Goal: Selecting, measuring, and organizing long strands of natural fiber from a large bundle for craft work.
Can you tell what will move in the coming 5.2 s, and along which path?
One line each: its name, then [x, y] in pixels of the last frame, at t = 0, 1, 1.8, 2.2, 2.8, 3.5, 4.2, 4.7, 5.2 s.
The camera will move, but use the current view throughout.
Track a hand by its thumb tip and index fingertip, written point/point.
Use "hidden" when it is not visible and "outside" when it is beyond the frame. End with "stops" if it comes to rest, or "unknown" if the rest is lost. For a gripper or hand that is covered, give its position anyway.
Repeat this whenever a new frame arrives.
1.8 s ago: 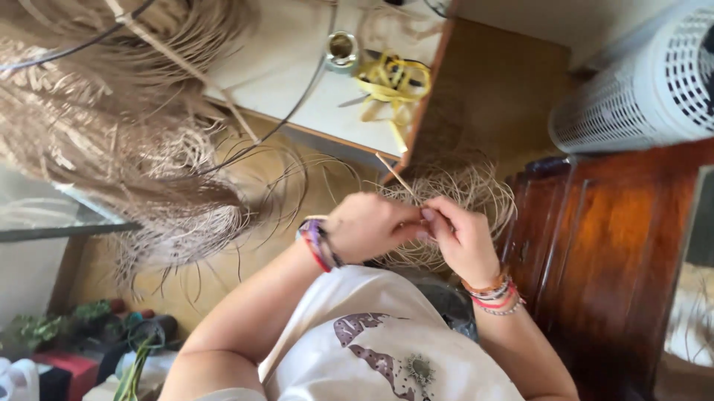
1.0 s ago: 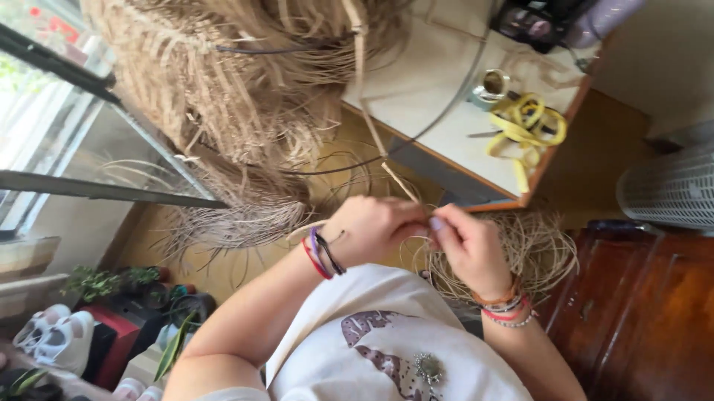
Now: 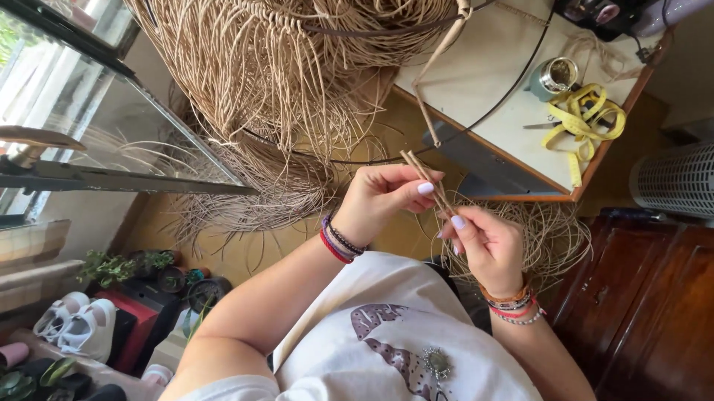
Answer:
long tan fiber strand: [435, 193] [433, 193] [438, 200] [425, 180] [412, 182] [398, 180] [402, 195] [419, 179] [415, 185]
left hand: [428, 187]/[432, 179] [387, 146]/[356, 93] [397, 211]/[404, 158] [364, 187]/[358, 186] [348, 190]/[346, 187] [335, 189]/[326, 193] [360, 208]/[357, 189] [394, 190]/[393, 187] [383, 188]/[380, 191]
right hand: [457, 216]/[444, 222] [474, 205]/[466, 206] [495, 209]/[488, 202] [500, 195]/[490, 196] [478, 182]/[471, 185] [466, 191]/[461, 195] [446, 197]/[442, 204] [444, 189]/[431, 165] [422, 196]/[420, 170]

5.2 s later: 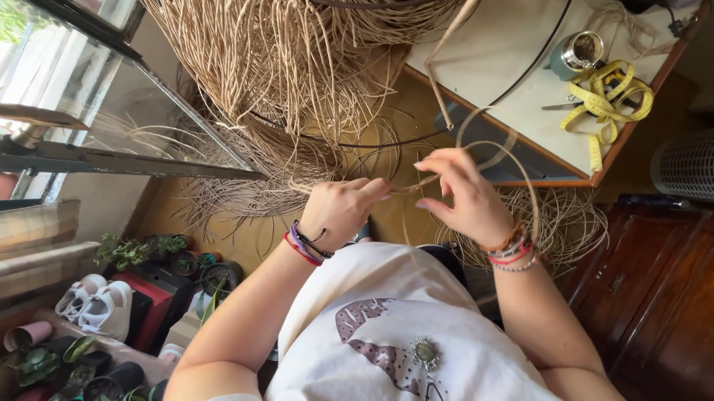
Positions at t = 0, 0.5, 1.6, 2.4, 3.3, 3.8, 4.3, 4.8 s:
long tan fiber strand: [413, 187] [403, 171] [397, 185] [414, 185] [404, 169] [414, 171] [398, 178] [401, 195]
left hand: [380, 192]/[377, 194] [362, 181]/[365, 181] [359, 182]/[362, 180] [352, 193]/[356, 190] [387, 185]/[382, 186] [391, 191]/[386, 189] [354, 176]/[350, 176] [373, 201]/[366, 199]
right hand: [421, 197]/[419, 171] [421, 196]/[426, 200] [432, 185]/[429, 181] [462, 189]/[460, 189] [407, 212]/[410, 201] [431, 192]/[419, 193] [430, 203]/[421, 179] [426, 204]/[422, 200]

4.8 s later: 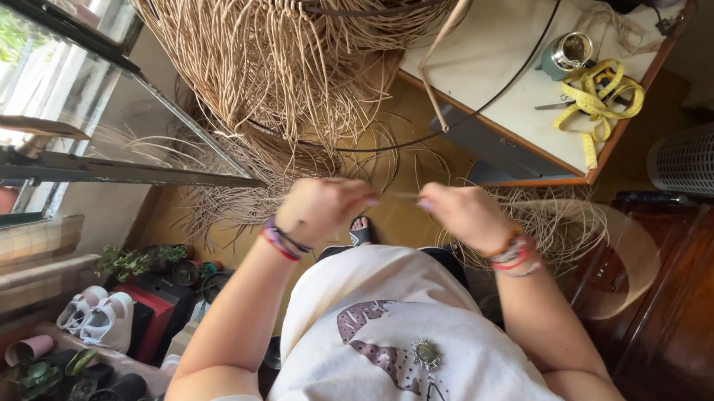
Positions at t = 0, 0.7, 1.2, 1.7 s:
long tan fiber strand: [402, 196] [412, 197] [415, 206] [414, 198]
left hand: [374, 203]/[367, 201] [372, 201]/[371, 198] [410, 228]/[402, 199] [401, 205]/[395, 218]
right hand: [427, 206]/[423, 201] [458, 200]/[445, 201] [437, 208]/[426, 211] [433, 202]/[428, 194]

